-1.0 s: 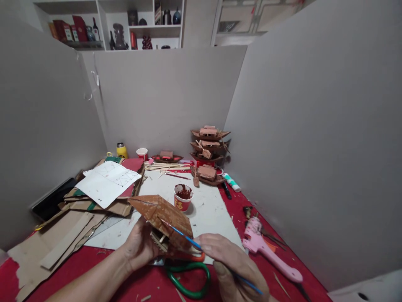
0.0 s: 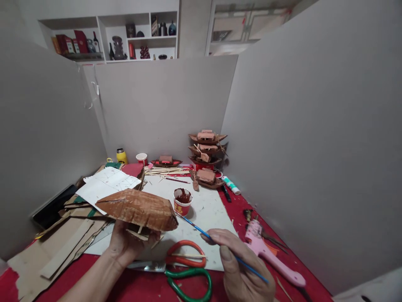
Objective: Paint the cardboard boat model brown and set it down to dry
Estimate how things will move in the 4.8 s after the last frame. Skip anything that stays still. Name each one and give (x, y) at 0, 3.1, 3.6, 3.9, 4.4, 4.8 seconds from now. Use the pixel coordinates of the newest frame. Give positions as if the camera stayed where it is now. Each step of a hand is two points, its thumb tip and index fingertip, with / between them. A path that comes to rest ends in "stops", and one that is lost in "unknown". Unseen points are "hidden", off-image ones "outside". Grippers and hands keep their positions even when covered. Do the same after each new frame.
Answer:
brown cardboard boat model: (139, 212) hidden (150, 224) (156, 228) (162, 233) (166, 238)
blue paintbrush: (217, 242) (208, 263) (216, 258) (204, 281) (213, 276) (223, 274)
right hand: (220, 249)/(213, 238) (226, 276)/(212, 263) (231, 269)/(218, 257) (229, 301)/(209, 281) (231, 285)/(214, 272) (237, 268)/(221, 267)

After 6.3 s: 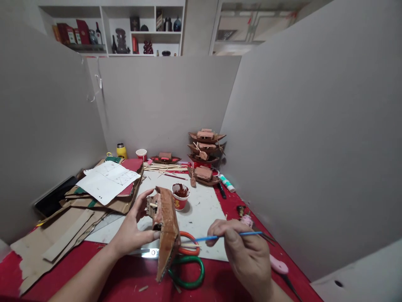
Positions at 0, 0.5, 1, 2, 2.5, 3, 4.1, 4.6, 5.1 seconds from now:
brown cardboard boat model: (166, 227) (169, 233) (170, 237) hidden hidden (139, 216) (150, 205) (149, 203) (144, 201)
blue paintbrush: (219, 237) (212, 229) (218, 212) (215, 212) (206, 231) (204, 222) (176, 250) (173, 242) (178, 243)
left hand: (162, 232)/(152, 191) (163, 241)/(155, 194) (163, 246)/(156, 195) unknown
right hand: (228, 230)/(216, 233) (227, 221)/(215, 224) (227, 210)/(216, 211) (225, 213)/(215, 212) (215, 238)/(206, 228) (209, 233)/(201, 223) (194, 281)/(177, 259) (188, 266)/(172, 250) (193, 267)/(179, 251)

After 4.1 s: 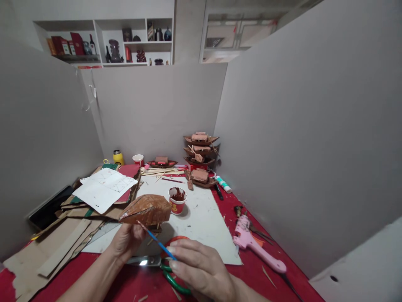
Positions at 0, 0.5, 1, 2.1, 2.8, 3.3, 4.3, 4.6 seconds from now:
brown cardboard boat model: (147, 211) (145, 210) (141, 208) (138, 206) (139, 206) (137, 205) (137, 205) (143, 212)
blue paintbrush: (171, 255) (169, 247) (174, 248) (179, 241) (181, 244) (186, 242) (187, 237) (177, 256)
left hand: (143, 214)/(147, 204) (134, 213)/(150, 205) (133, 212)/(147, 206) (132, 210)/(147, 202) (135, 208)/(148, 207) (132, 209)/(145, 207) (131, 207)/(147, 205) (134, 217)/(143, 200)
right hand: (190, 285)/(171, 264) (185, 272)/(167, 255) (189, 272)/(174, 256) (190, 257)/(175, 238) (193, 260)/(178, 241) (199, 258)/(185, 240) (202, 252)/(188, 236) (200, 291)/(183, 269)

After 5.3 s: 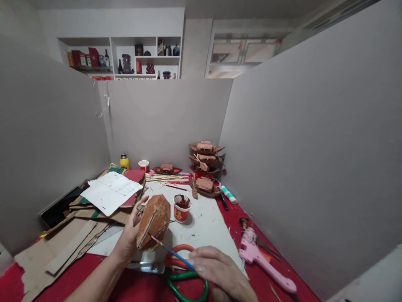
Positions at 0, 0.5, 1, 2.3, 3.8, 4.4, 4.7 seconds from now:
brown cardboard boat model: (154, 221) (162, 230) (166, 230) (165, 230) (160, 227) (161, 228) (162, 230)
blue paintbrush: (191, 267) (206, 238) (207, 233) (202, 239) (193, 198) (200, 199) (203, 201)
left hand: (147, 218)/(145, 197) (157, 226)/(146, 197) (161, 236)/(151, 201) (161, 238)/(156, 208) (160, 233)/(151, 203) (160, 235)/(152, 203) (162, 236)/(153, 204)
right hand: (217, 296)/(199, 272) (221, 244)/(210, 236) (218, 234)/(208, 233) (208, 246)/(199, 237) (190, 193)/(190, 200) (200, 193)/(200, 198) (205, 199)/(204, 201)

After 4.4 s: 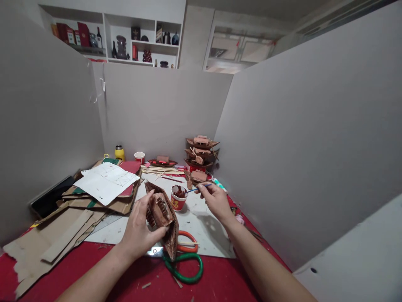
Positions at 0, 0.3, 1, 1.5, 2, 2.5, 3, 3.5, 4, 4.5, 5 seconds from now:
brown cardboard boat model: (162, 216) (163, 218) (170, 223) (171, 222) (172, 222) (171, 221) (171, 221) (170, 219) (169, 219) (169, 219) (164, 221)
blue paintbrush: (199, 189) (201, 191) (203, 201) (207, 205) (204, 206) (199, 209) (199, 209) (206, 207) (203, 209) (206, 209) (202, 207)
left hand: (161, 222)/(154, 192) (162, 223)/(154, 193) (164, 230)/(155, 198) (165, 227)/(155, 197) (167, 227)/(160, 199) (167, 227)/(160, 199) (166, 227)/(159, 199) (165, 227)/(158, 198) (164, 226)/(156, 197) (164, 227)/(154, 197) (162, 225)/(159, 194)
right hand: (199, 183)/(197, 188) (204, 188)/(202, 191) (217, 195)/(208, 200) (220, 200)/(208, 204) (211, 205)/(202, 206) (208, 211)/(200, 209) (208, 212)/(201, 209) (213, 210)/(207, 207) (214, 212)/(206, 209) (216, 211)/(206, 208) (211, 208)/(202, 206)

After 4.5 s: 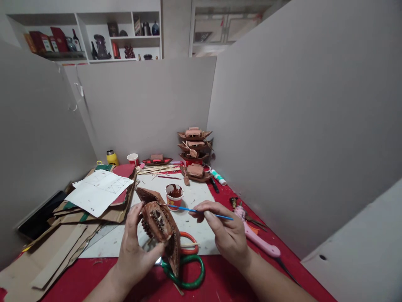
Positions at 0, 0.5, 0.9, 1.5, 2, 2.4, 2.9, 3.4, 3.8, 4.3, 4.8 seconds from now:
brown cardboard boat model: (160, 226) (156, 229) (158, 230) (156, 228) (145, 220) (146, 221) (147, 220) (146, 220) (149, 219) (153, 219) (154, 220)
blue paintbrush: (195, 211) (192, 209) (184, 211) (187, 210) (187, 211) (187, 212) (186, 212) (184, 212) (180, 218) (174, 221) (175, 221)
left hand: (157, 234)/(140, 206) (155, 232)/(146, 201) (159, 233)/(151, 202) (159, 230)/(145, 198) (148, 217)/(134, 192) (150, 218)/(136, 195) (150, 220)/(136, 195) (149, 222)/(135, 195) (152, 222)/(135, 196) (158, 224)/(140, 199) (158, 225)/(141, 200)
right hand: (206, 213)/(195, 211) (201, 210)/(192, 209) (191, 211)/(183, 211) (194, 210)/(186, 210) (194, 211)/(187, 211) (193, 213)/(186, 212) (193, 213)/(186, 213) (192, 214)/(184, 212) (186, 223)/(176, 216) (181, 229)/(171, 220) (181, 228)/(171, 219)

